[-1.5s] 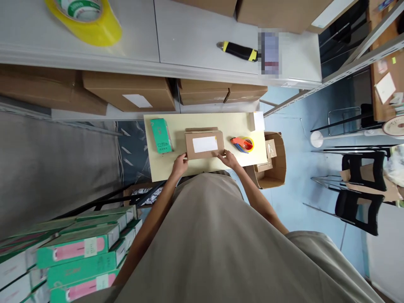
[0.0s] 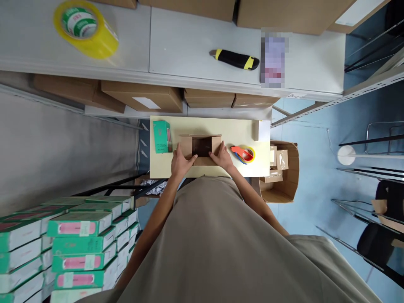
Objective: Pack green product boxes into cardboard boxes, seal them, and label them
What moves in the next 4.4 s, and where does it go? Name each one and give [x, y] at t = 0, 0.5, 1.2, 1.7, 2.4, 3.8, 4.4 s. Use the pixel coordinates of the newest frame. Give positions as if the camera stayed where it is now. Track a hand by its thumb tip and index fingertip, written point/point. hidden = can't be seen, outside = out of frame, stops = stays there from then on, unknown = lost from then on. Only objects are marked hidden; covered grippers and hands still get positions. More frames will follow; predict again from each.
small brown cardboard shipping box: [201, 148] [202, 151] [169, 181] outside outside outside outside
left hand: [193, 157]/[179, 143] [178, 155]/[177, 155] [127, 210]/[133, 207] outside outside outside outside
right hand: [208, 153]/[219, 142] [225, 151]/[227, 156] [204, 169]/[211, 167] outside/[46, 274] outside outside outside

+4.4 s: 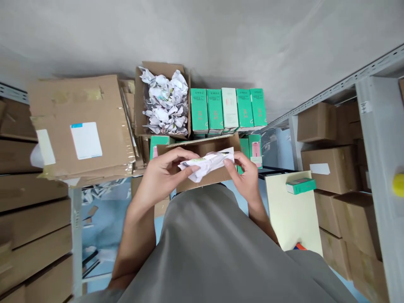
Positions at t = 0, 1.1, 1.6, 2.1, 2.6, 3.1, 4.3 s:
small brown cardboard shipping box: [201, 162] [199, 161] [199, 162] [201, 159] [200, 161] [208, 170] [302, 224]
long crumpled white paper: [207, 164] [211, 158] [211, 158] [211, 158] [211, 158] [216, 165] [300, 225]
crumpled printed paper ball: hidden hidden [152, 101] [191, 159] [188, 158] [195, 161] [302, 213]
left hand: [202, 165]/[197, 158] [174, 106]/[168, 97] [140, 109]/[142, 108] [181, 160]/[189, 158] [168, 160]/[161, 149] [174, 165]/[168, 166] [297, 203]/[295, 200]
right hand: [224, 160]/[221, 159] [234, 153]/[240, 150] [230, 151]/[233, 149] [212, 160]/[210, 155] [231, 152]/[231, 149] [249, 170]/[250, 174] [316, 247]/[307, 247]

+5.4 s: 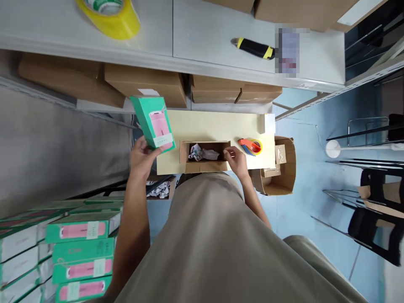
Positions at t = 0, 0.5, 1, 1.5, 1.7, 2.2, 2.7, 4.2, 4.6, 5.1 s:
small brown cardboard shipping box: [205, 156] [207, 159] [207, 159] [207, 155] [206, 157] [104, 274] outside outside outside outside
green product box: [154, 124] [207, 156] [206, 152] [207, 151] [207, 153] [118, 238] outside outside stops
left hand: [168, 147]/[155, 138] [189, 163]/[197, 148] [192, 157]/[199, 146] [181, 153]/[179, 151] [181, 156]/[182, 159] [75, 294]/[78, 299] outside outside outside outside
right hand: [224, 150]/[223, 152] [227, 163]/[225, 141] [220, 158]/[215, 147] [231, 154]/[233, 155] [231, 155]/[231, 159] [164, 204]/[174, 199] outside outside outside outside

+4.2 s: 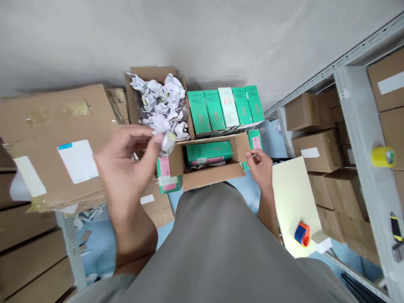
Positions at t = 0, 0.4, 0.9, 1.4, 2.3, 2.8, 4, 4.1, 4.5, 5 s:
small brown cardboard shipping box: [211, 160] [212, 159] [211, 161] [209, 161] [213, 160] [255, 176] [308, 210] [306, 209] [303, 208] [301, 205]
green product box: [209, 153] [209, 153] [209, 153] [209, 153] [209, 153] [253, 170] [308, 209] [308, 209] [308, 209] hidden
small crumpled printed paper wad: [164, 135] [222, 153] [222, 146] [222, 146] [222, 146] [263, 170] [309, 212] [309, 212] hidden hidden
small crumpled white paper wad: hidden hidden hidden [151, 116] [201, 151] [252, 164] [313, 206] [313, 206] [313, 206] hidden
left hand: [159, 137]/[158, 134] [222, 156]/[223, 154] [169, 124]/[162, 118] [150, 119]/[146, 115] [180, 167]/[172, 168] [231, 165]/[225, 165] [301, 196]/[299, 195] [301, 196]/[299, 194] [293, 206]/[300, 199] [297, 193]/[297, 193]
right hand: [247, 152]/[247, 156] [245, 154]/[246, 157] [246, 154]/[246, 157] [245, 154]/[245, 157] [247, 155]/[247, 159] [285, 189]/[279, 193] [315, 220]/[315, 222] [313, 215]/[317, 218] [311, 213]/[307, 212] [306, 218]/[303, 215]

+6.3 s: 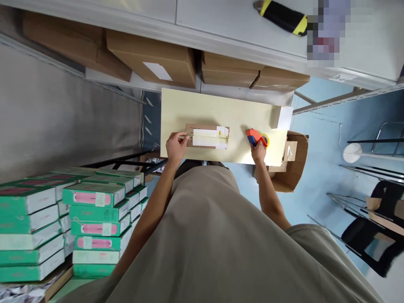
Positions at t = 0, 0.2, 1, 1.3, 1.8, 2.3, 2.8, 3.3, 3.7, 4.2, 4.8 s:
orange and blue tape dispenser: [256, 138] [247, 135] [202, 139] [201, 140] [201, 139] [203, 138] [200, 139] [202, 140] [242, 141] [248, 139] [253, 137]
right hand: [251, 141]/[254, 142] [245, 139]/[247, 141] [202, 147]/[209, 143] [200, 148]/[208, 144] [196, 144]/[210, 142] [201, 143]/[212, 141] [196, 143]/[208, 143] [194, 144]/[207, 141] [237, 146]/[247, 145] [245, 144]/[252, 142] [247, 141]/[250, 141]

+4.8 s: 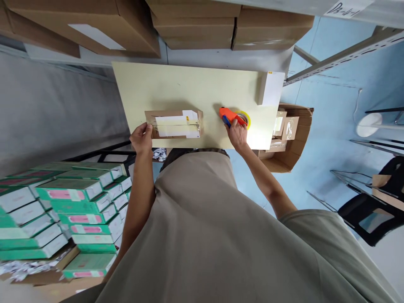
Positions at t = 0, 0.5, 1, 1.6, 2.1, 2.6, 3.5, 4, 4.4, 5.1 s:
small brown cardboard shipping box: [175, 124] [173, 125] [175, 126] [178, 115] [170, 107] stops
orange and blue tape dispenser: [234, 119] [236, 124] [236, 124] [236, 124] [236, 121] [229, 125] [209, 153] [209, 160] [226, 158] [230, 127]
left hand: [151, 124]/[152, 126] [171, 126]/[158, 123] [160, 128]/[160, 123] [165, 129]/[163, 118] [182, 134]/[178, 127] [215, 146]/[214, 141] [192, 154]/[195, 145] [196, 155]/[195, 152] [203, 148]/[204, 148] [187, 127]/[187, 129]
right hand: [226, 125]/[232, 124] [192, 126]/[206, 115] [194, 122]/[202, 122] [198, 132]/[200, 130] [232, 128]/[236, 120] [225, 128]/[227, 129] [211, 164]/[215, 154] [214, 169]/[219, 161] [232, 166]/[238, 160] [231, 136]/[234, 129]

